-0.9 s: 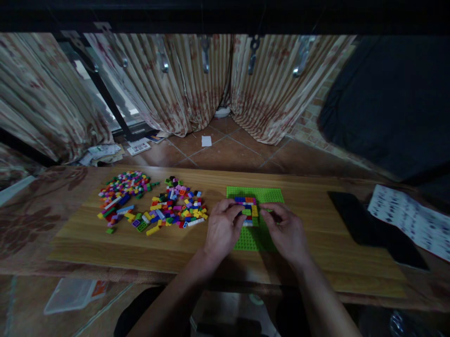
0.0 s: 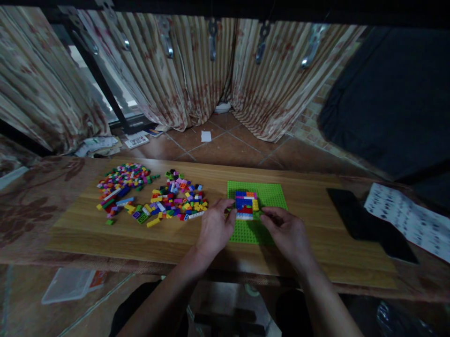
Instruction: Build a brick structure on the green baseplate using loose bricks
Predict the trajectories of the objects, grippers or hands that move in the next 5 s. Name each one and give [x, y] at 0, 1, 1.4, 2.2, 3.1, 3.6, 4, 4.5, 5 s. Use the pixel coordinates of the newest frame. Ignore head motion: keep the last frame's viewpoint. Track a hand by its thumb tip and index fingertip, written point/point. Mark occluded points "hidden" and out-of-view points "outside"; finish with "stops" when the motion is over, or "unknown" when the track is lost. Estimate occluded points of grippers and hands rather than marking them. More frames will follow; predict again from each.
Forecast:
lime green brick: [257, 214] hidden hidden hidden hidden hidden [274, 224] hidden hidden
dark blue brick: [230, 211] [231, 211] [239, 206] [241, 206] [242, 205] [241, 202] [238, 206] stops
left hand: [233, 210]/[237, 204] [236, 211]/[237, 203] [236, 211]/[238, 203] [235, 211]/[240, 203] [240, 217]/[249, 209] [237, 215]/[248, 204] [181, 187]/[183, 180] [99, 193]/[102, 186] [74, 200]/[76, 195]
right hand: [262, 215]/[261, 211] [258, 209]/[257, 208] [246, 210]/[248, 209] [250, 211]/[249, 208] [252, 211]/[248, 210] [263, 206]/[259, 202] [259, 209]/[255, 205] [192, 232]/[188, 228] [162, 214]/[160, 210]

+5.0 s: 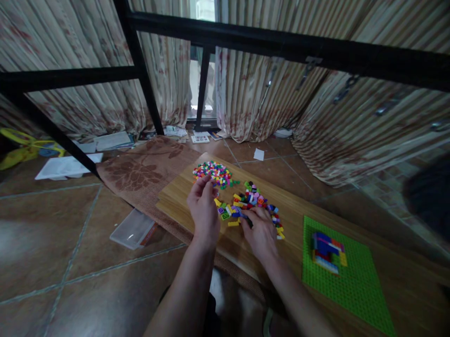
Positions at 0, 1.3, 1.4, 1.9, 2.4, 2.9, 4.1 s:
yellow brick: hidden [213, 200] [213, 200] [213, 200] [233, 200] hidden hidden
left hand: [214, 182]/[212, 178] [209, 180]/[205, 176] [208, 179]/[205, 176] [203, 178]/[199, 174] [199, 177]/[196, 173] [202, 178]/[199, 175] [253, 203]/[248, 217]
right hand: [245, 218]/[241, 213] [239, 204]/[236, 200] [240, 206]/[235, 202] [234, 199]/[232, 197] [239, 204]/[239, 205] [239, 210]/[235, 204] [248, 217]/[245, 213]

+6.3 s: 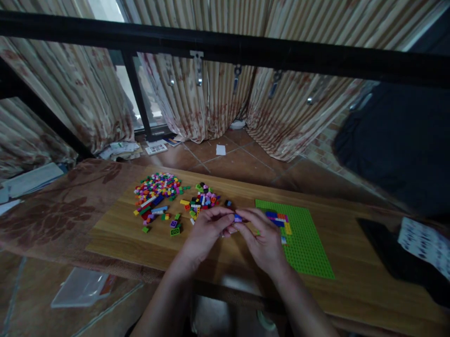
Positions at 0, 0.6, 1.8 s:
small purple brick: [238, 219] [275, 219] [277, 226]
left hand: [238, 217]/[236, 218] [225, 213]/[229, 213] [258, 230]/[263, 232]
right hand: [238, 223]/[233, 214] [275, 223]/[273, 217] [277, 228]/[273, 223]

